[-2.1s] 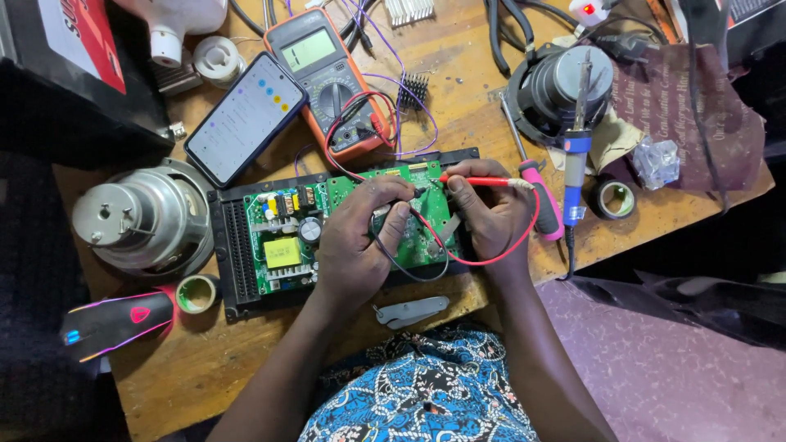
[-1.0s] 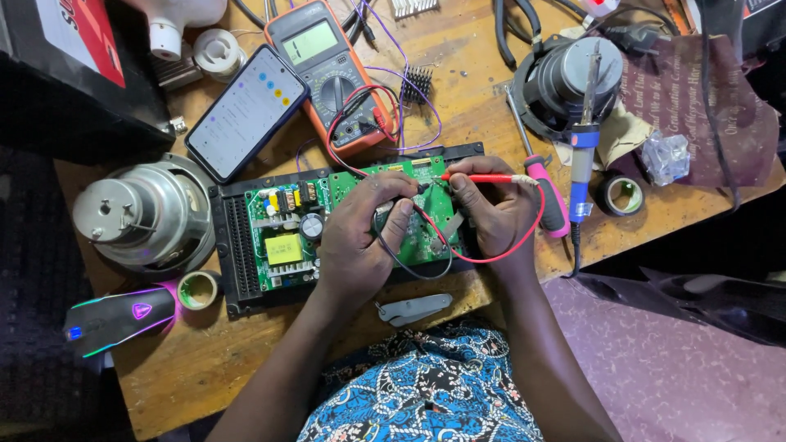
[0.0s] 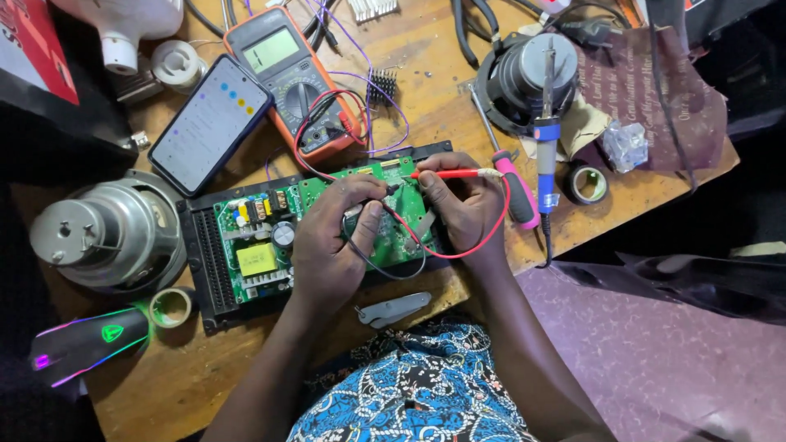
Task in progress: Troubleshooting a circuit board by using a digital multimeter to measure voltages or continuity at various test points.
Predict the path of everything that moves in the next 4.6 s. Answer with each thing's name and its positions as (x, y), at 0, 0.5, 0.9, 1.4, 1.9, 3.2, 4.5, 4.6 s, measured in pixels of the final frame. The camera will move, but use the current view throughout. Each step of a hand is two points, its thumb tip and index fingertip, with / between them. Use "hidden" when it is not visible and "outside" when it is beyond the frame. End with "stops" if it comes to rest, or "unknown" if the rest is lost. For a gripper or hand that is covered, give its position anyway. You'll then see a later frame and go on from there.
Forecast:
right hand: (420, 172)/(421, 168) (418, 170)/(423, 165) (429, 169)/(432, 170) stops

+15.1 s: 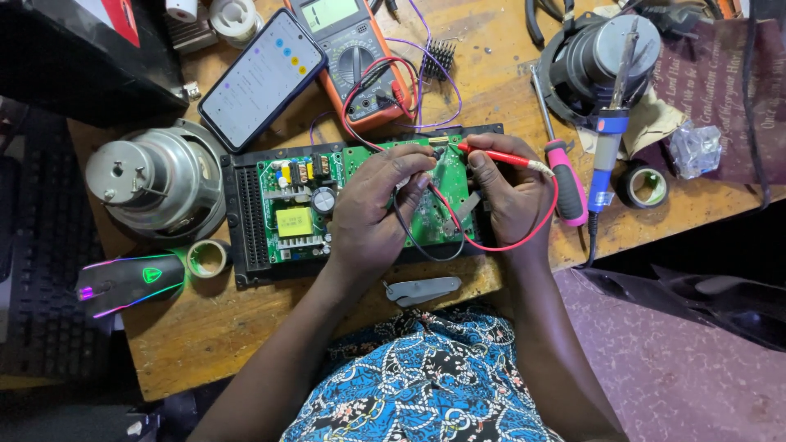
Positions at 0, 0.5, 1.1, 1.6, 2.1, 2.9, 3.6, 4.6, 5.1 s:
red multimeter probe: (505, 157) (505, 159) (511, 162) (497, 166) (498, 166) (499, 166) (498, 167) (508, 164) (499, 173)
black multimeter probe: (416, 172) (416, 172) (396, 176) (397, 177) (397, 177) (399, 175) (398, 176) (392, 178) (397, 183)
left hand: (426, 176)/(436, 165) (426, 175)/(435, 165) (403, 171)/(413, 165) (402, 169)/(412, 168) (401, 168)/(411, 167) (404, 167)/(414, 165) (404, 168)/(414, 167) (399, 168)/(411, 166) (401, 171)/(416, 174)
right hand: (470, 149)/(475, 139) (470, 150)/(475, 140) (472, 160)/(473, 157) (456, 167)/(463, 162) (456, 166)/(463, 161) (459, 164)/(464, 162) (460, 165)/(465, 163) (472, 164)/(477, 163) (461, 174)/(468, 173)

